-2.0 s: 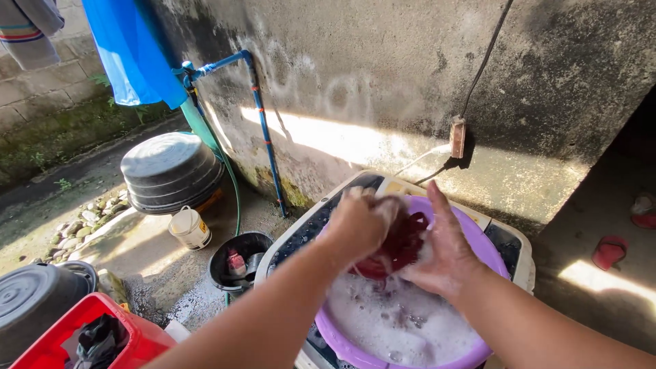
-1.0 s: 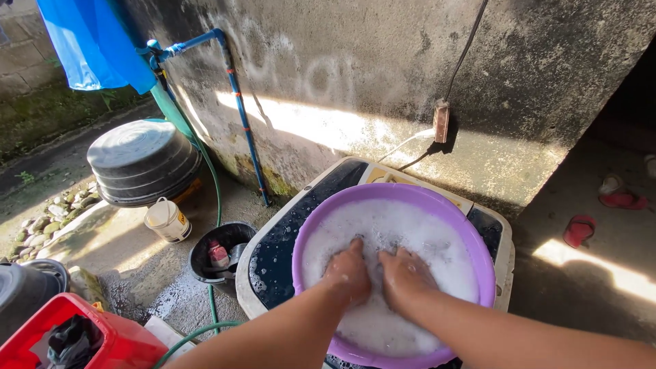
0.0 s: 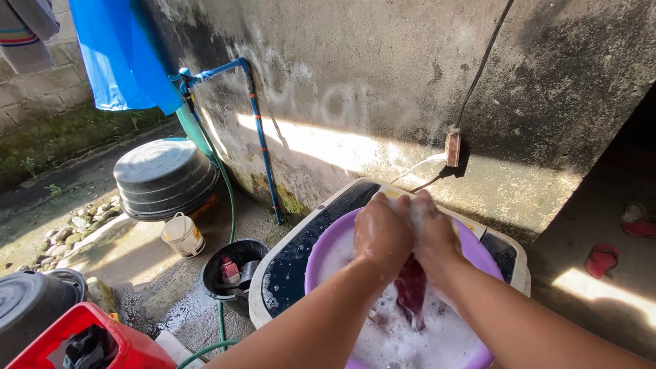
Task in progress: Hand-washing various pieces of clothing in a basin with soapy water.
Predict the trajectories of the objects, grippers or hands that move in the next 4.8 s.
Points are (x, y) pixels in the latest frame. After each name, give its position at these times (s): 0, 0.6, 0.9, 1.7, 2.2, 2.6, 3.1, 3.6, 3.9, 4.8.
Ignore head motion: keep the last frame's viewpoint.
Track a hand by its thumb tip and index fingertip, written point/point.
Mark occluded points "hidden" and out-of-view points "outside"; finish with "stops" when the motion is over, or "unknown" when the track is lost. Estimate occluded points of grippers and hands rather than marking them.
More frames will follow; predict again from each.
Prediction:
maroon garment with straps: (411, 279) (396, 302) (415, 217) (402, 270) (387, 279) (404, 241) (409, 256) (414, 269) (389, 263) (416, 195)
left hand: (403, 197)/(391, 208) (392, 281)/(384, 270) (408, 197)/(404, 195) (392, 219)/(386, 230) (385, 301)/(376, 283) (405, 231)/(394, 223) (416, 190)/(404, 205) (413, 237)/(404, 236) (389, 307)/(391, 290) (416, 204)/(402, 199)
right hand: (422, 193)/(404, 205) (407, 283)/(402, 270) (419, 205)/(402, 207) (404, 214)/(392, 234) (402, 315)/(407, 291) (434, 235)/(417, 229) (430, 188)/(401, 197) (428, 221)/(424, 233) (412, 302)/(403, 280) (441, 182)/(399, 193)

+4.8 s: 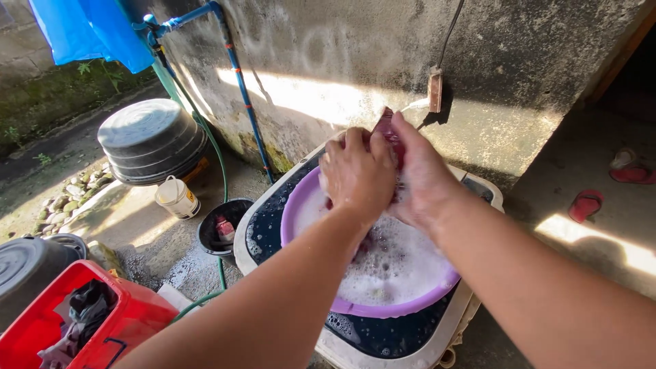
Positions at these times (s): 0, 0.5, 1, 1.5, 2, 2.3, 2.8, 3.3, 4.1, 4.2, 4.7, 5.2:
maroon garment with straps: (390, 138) (371, 174) (352, 210) outside outside (58, 326) stops
maroon garment: hidden hidden hidden hidden hidden hidden hidden hidden (369, 195) (369, 195) (369, 195) (379, 211)
beige garment: hidden hidden hidden hidden hidden hidden hidden hidden (327, 200) (324, 211) (327, 217) (332, 225)
pale grey-white garment: hidden hidden hidden hidden hidden hidden hidden (368, 215) (379, 183) (376, 193) stops
left hand: (379, 141)/(368, 139) (388, 133)/(379, 145) (326, 112)/(329, 127) outside outside outside (213, 180)/(228, 198) (347, 221)/(332, 208) (324, 150)/(333, 142) (327, 181)/(334, 177) (339, 236)/(328, 220) (356, 204)/(345, 206)
right hand: (396, 112)/(361, 130) (403, 125)/(382, 135) (336, 101)/(326, 114) outside outside outside/(25, 274) (293, 162)/(299, 176) (381, 227)/(380, 214) (389, 158)/(380, 148) (389, 187)/(383, 181) (375, 268)/(387, 219) (392, 280)/(394, 260)

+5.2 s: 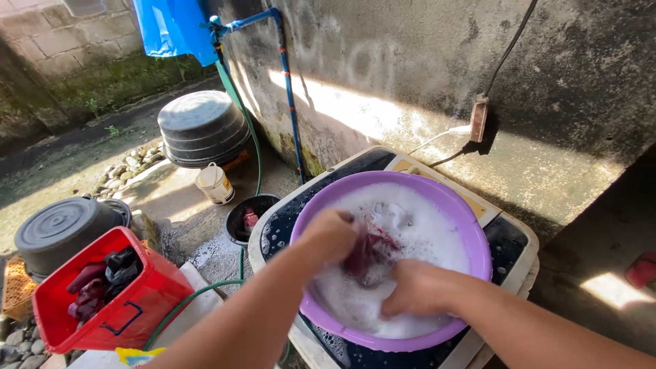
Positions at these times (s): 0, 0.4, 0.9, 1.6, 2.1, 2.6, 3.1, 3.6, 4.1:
maroon garment: (361, 251) (357, 210) (406, 224) (469, 175) (452, 186) (435, 197) (455, 189) (468, 183) (520, 146)
beige garment: (333, 246) (334, 256) (358, 251) hidden hidden hidden hidden (355, 246) (322, 221)
left hand: (366, 227)/(356, 226) (349, 136)/(334, 171) (321, 170)/(314, 187) (356, 195)/(379, 221) (389, 182)/(400, 196) (366, 192)/(379, 204) (380, 199)/(387, 206) (327, 238)/(316, 237) (377, 219)/(375, 238)
right hand: (387, 316)/(397, 294) (351, 253)/(360, 226) (417, 215)/(418, 217) (429, 76)/(405, 97) (370, 180)/(374, 193) (354, 144)/(348, 182) (337, 204)/(351, 201) (458, 74)/(462, 94) outside/(501, 42)

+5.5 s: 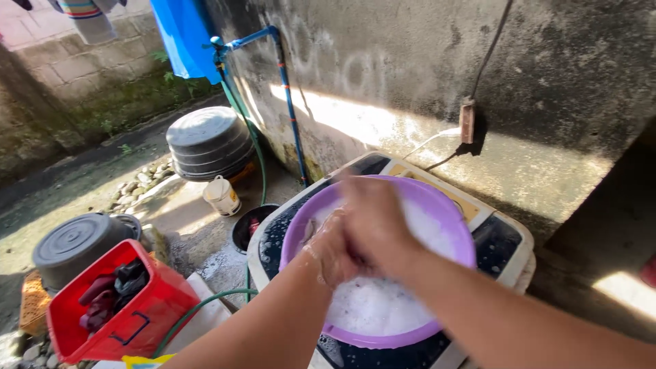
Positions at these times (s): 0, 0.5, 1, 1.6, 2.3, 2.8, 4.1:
maroon garment: hidden (348, 226) (363, 232) (377, 238) (356, 242) hidden (384, 245)
left hand: (356, 199)/(384, 216) (376, 211)/(388, 218) (350, 233)/(356, 240) (349, 198)/(360, 207) (354, 208)/(370, 212) (350, 230)/(362, 232) (375, 202)/(385, 207)
right hand: (342, 177)/(338, 207) (338, 206)/(351, 220) (319, 188)/(329, 228) (392, 215)/(396, 235) (350, 204)/(372, 225) (292, 250)/(313, 256) (381, 193)/(380, 201)

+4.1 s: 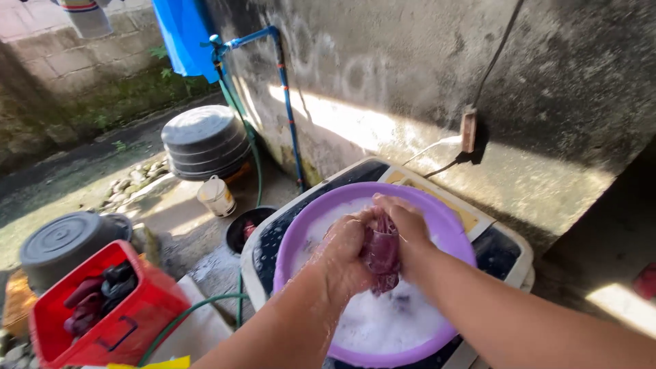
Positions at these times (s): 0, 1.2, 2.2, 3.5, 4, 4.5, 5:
maroon garment: (381, 251) (101, 220) hidden (87, 307) stops
beige garment: hidden hidden (388, 225) (352, 262) (301, 272) (362, 264) (356, 264)
left hand: (374, 207)/(384, 213) (58, 196)/(102, 194) (380, 246)/(366, 247) (358, 218)/(371, 231) (361, 224)/(373, 238) (349, 217)/(355, 239) (344, 226)/(354, 241)
right hand: (380, 198)/(378, 206) (55, 186)/(71, 188) (378, 191)/(375, 202) (347, 216)/(347, 215) (272, 265)/(291, 268) (376, 221)/(390, 235) (335, 215)/(342, 224)

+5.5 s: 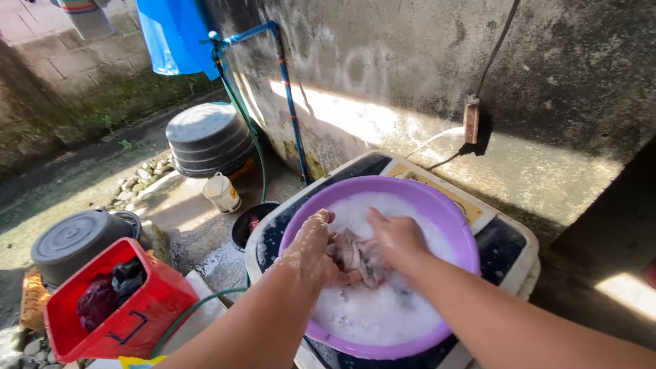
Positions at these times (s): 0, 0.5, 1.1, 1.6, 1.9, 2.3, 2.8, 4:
beige garment: (356, 256) (366, 256) (348, 271) (333, 224) (352, 272) (361, 242) (279, 272) (346, 241)
left hand: (326, 212)/(338, 221) (362, 214)/(373, 221) (342, 229)/(351, 254) (324, 208)/(355, 226) (343, 223)/(362, 241) (337, 199)/(346, 211) (346, 236)/(360, 241) (338, 196)/(352, 223)
right hand: (368, 210)/(371, 239) (345, 202)/(349, 212) (357, 238)/(360, 234) (321, 212)/(335, 228) (327, 215)/(345, 232) (361, 195)/(379, 222) (253, 264)/(273, 259) (356, 194)/(346, 203)

